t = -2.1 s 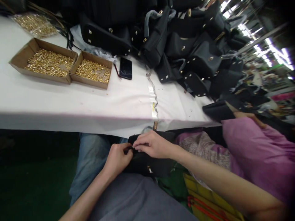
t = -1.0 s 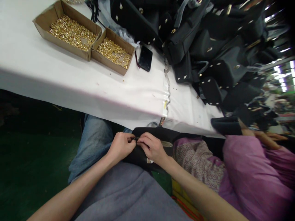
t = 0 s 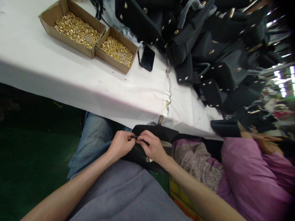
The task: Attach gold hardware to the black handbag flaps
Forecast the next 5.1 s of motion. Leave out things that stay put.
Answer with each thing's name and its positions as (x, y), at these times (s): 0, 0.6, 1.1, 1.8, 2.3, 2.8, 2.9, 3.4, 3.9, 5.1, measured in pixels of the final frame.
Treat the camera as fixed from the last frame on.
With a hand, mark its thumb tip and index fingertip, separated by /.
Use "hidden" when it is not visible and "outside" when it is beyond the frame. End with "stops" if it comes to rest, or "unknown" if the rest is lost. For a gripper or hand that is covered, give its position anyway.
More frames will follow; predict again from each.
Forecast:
black handbag with gold clasp: (145, 149) (146, 151) (146, 153) (143, 154) (144, 155) (176, 133) (178, 129) (152, 140) (144, 163) (149, 159)
left hand: (135, 140)/(137, 143) (135, 140)/(138, 145) (135, 142)/(140, 142) (137, 140)/(140, 144) (135, 140)/(138, 141) (147, 159)/(145, 122) (157, 158)/(147, 122) (135, 129)/(139, 134) (129, 135)/(135, 147) unknown
right hand: (139, 141)/(137, 142) (139, 141)/(138, 138) (140, 143)/(139, 140) (140, 146)/(137, 145) (143, 148)/(140, 145) (210, 126)/(204, 113) (219, 116)/(209, 109) (186, 120)/(178, 117) (171, 141)/(171, 143) (167, 159)/(165, 164)

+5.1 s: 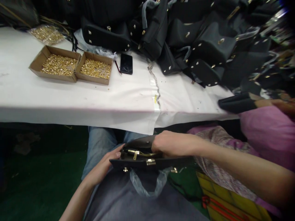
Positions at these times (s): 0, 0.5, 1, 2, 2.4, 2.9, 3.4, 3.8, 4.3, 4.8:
black handbag with gold clasp: (145, 157) (146, 162) (147, 154) (149, 156) (148, 153) (149, 161) (149, 166) (149, 164) (148, 162) (151, 162)
right hand: (163, 153)/(162, 158) (144, 155)/(139, 154) (146, 145)/(143, 150) (142, 144)/(141, 147) (142, 144)/(143, 147) (141, 149)/(140, 152) (134, 152)/(132, 151) (131, 152)/(131, 151) (128, 149)/(130, 151) (132, 152)/(135, 155)

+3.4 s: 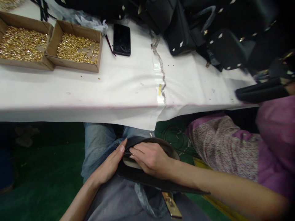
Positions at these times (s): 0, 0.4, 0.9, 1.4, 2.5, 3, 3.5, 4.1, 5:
black handbag with gold clasp: (150, 171) (150, 169) (149, 165) (153, 170) (159, 154) (158, 165) (157, 169) (158, 170) (155, 139)
left hand: (124, 147)/(127, 140) (125, 147)/(128, 140) (119, 144)/(126, 137) (134, 159)/(138, 145) (144, 155)/(129, 129) (131, 148)/(129, 136) (133, 145)/(132, 137) (132, 147)/(132, 135) unknown
right hand: (133, 157)/(131, 154) (130, 156)/(130, 154) (127, 152)/(129, 153) (131, 157)/(134, 161) (137, 133)/(135, 135) (135, 141)/(135, 144) (132, 144)/(128, 144) (134, 144)/(132, 145) (135, 148)/(136, 148)

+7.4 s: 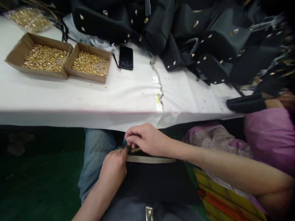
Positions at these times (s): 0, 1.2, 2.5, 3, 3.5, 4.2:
black handbag with gold clasp: (156, 175) (159, 183) (159, 181) (159, 181) (160, 181) (160, 185)
left hand: (124, 155)/(128, 155) (127, 162)/(132, 156) (128, 166)/(129, 158) stops
right hand: (129, 139)/(127, 143) (133, 154)/(131, 157) (137, 157)/(135, 161) (137, 159)/(136, 162) (135, 157)/(133, 161) (136, 166)/(135, 163)

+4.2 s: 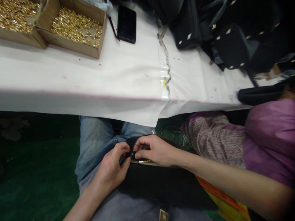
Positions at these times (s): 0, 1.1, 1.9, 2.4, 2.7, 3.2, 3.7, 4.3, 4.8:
black handbag with gold clasp: (161, 177) (161, 180) (159, 180) (159, 179) (160, 179) (156, 182) (155, 179) (156, 175) (153, 177)
left hand: (126, 157)/(128, 149) (127, 158)/(130, 151) (127, 157)/(126, 148) (126, 160)/(130, 152) (127, 160)/(132, 153) (129, 152)/(130, 150) (130, 151)/(133, 147) (128, 146)/(133, 146) (130, 152)/(133, 150)
right hand: (135, 157)/(134, 153) (141, 158)/(138, 161) (138, 157)/(136, 160) (136, 156)/(133, 159) (134, 155)/(133, 157) (135, 159)/(130, 151) (137, 150)/(131, 148) (136, 147)/(133, 143) (137, 150)/(132, 147)

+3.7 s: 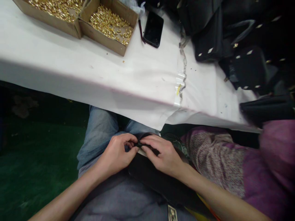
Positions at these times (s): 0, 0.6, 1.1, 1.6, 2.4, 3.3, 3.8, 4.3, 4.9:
black handbag with gold clasp: (159, 177) (160, 174) (157, 175) (158, 175) (160, 177) (161, 178) (163, 175) (167, 167) (167, 168)
left hand: (137, 147)/(140, 144) (136, 142)/(141, 143) (137, 148)/(140, 146) (137, 143)/(140, 147) (137, 151)/(140, 146) (138, 149)/(143, 142) (138, 148)/(143, 148) (138, 141)/(133, 147) (140, 140)/(135, 146)
right hand: (145, 147)/(139, 144) (142, 144)/(140, 140) (143, 148)/(139, 144) (145, 148)/(140, 142) (146, 151)/(141, 146) (147, 150)/(144, 145) (147, 149)/(142, 143) (147, 144)/(142, 137) (148, 143)/(145, 137)

